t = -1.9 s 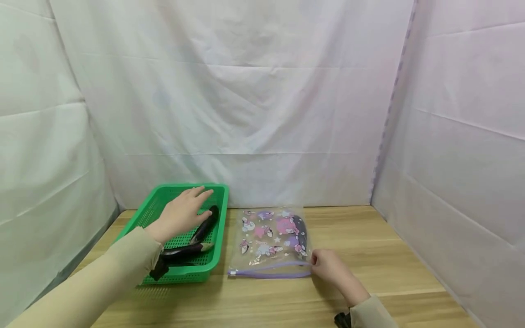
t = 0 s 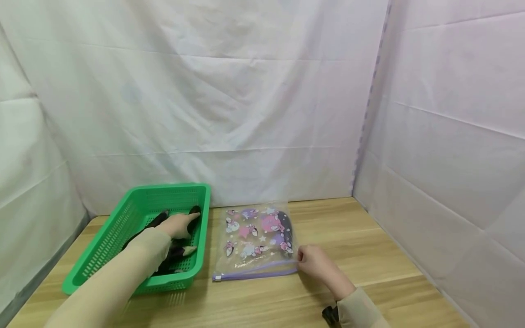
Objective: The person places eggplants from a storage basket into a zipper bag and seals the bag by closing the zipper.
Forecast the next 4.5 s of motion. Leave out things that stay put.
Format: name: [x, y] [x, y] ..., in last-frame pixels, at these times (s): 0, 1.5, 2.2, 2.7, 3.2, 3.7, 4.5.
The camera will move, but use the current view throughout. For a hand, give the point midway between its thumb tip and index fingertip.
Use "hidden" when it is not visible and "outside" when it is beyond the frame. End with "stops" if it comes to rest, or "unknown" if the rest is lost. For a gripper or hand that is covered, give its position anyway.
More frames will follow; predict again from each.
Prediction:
dark purple eggplant: [189, 226] [189, 226] [185, 223] [183, 220] [181, 218] [180, 215] [177, 211]
left hand: [194, 227] [192, 230] [190, 226] [188, 226] [188, 224] [187, 221] [184, 213]

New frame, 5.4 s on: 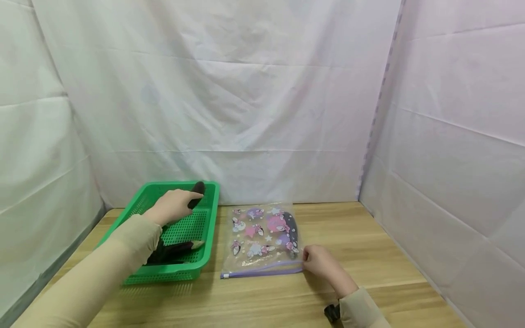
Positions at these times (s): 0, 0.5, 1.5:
dark purple eggplant: [190, 201] [196, 201] [210, 204]
left hand: [194, 204] [202, 204] [216, 208]

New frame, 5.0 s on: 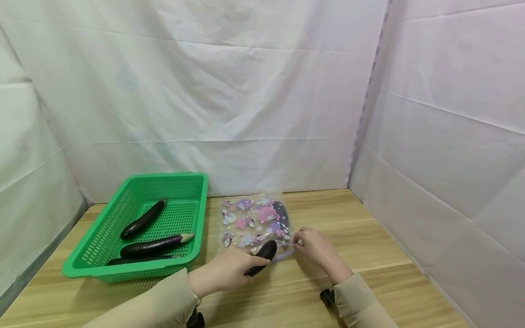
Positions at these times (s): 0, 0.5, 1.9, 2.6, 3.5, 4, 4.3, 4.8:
dark purple eggplant: [257, 262] [261, 266] [266, 256] [270, 249] [271, 245] stops
left hand: [260, 274] [263, 278] [269, 269] [270, 263] [270, 263] [272, 259] [273, 259] [267, 269]

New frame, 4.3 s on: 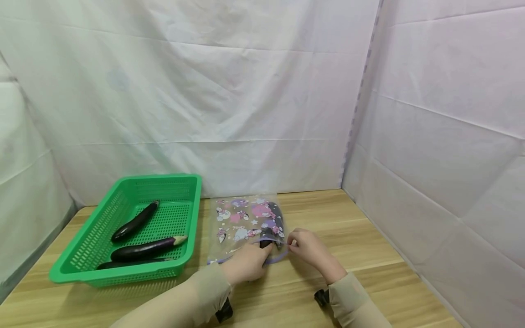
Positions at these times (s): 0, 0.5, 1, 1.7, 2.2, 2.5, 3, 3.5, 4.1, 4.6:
dark purple eggplant: [265, 246] [266, 246] [268, 240] [270, 233] stops
left hand: [268, 260] [262, 270] [270, 264] [277, 248] [278, 244] [277, 260] [269, 280] [220, 232] [179, 197] [146, 201]

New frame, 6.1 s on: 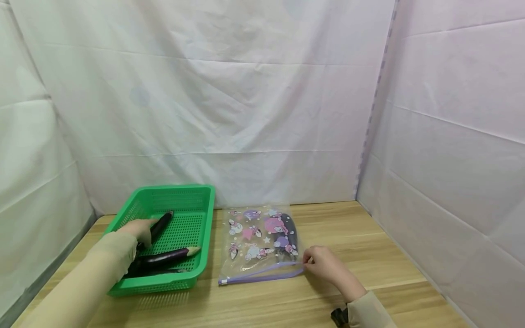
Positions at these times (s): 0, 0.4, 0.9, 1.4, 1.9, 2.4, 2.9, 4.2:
dark purple eggplant: [154, 231] [155, 232] [154, 231] [153, 229] [154, 226] [159, 221] [162, 220] [182, 214]
left hand: [151, 234] [151, 233] [152, 233] [151, 231] [152, 227] [158, 223] [161, 221] [181, 216]

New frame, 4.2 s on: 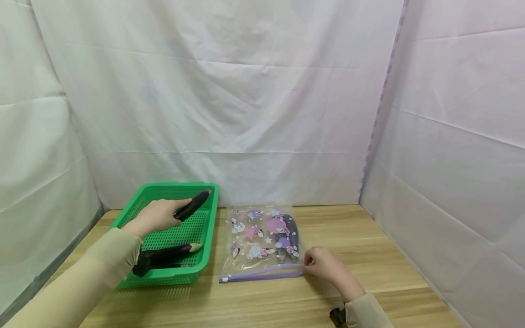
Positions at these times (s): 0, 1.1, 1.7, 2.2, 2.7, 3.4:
dark purple eggplant: [185, 211] [202, 213] [205, 214] [204, 214] [207, 213] [223, 221]
left hand: [185, 213] [200, 215] [203, 217] [202, 218] [205, 217] [220, 226]

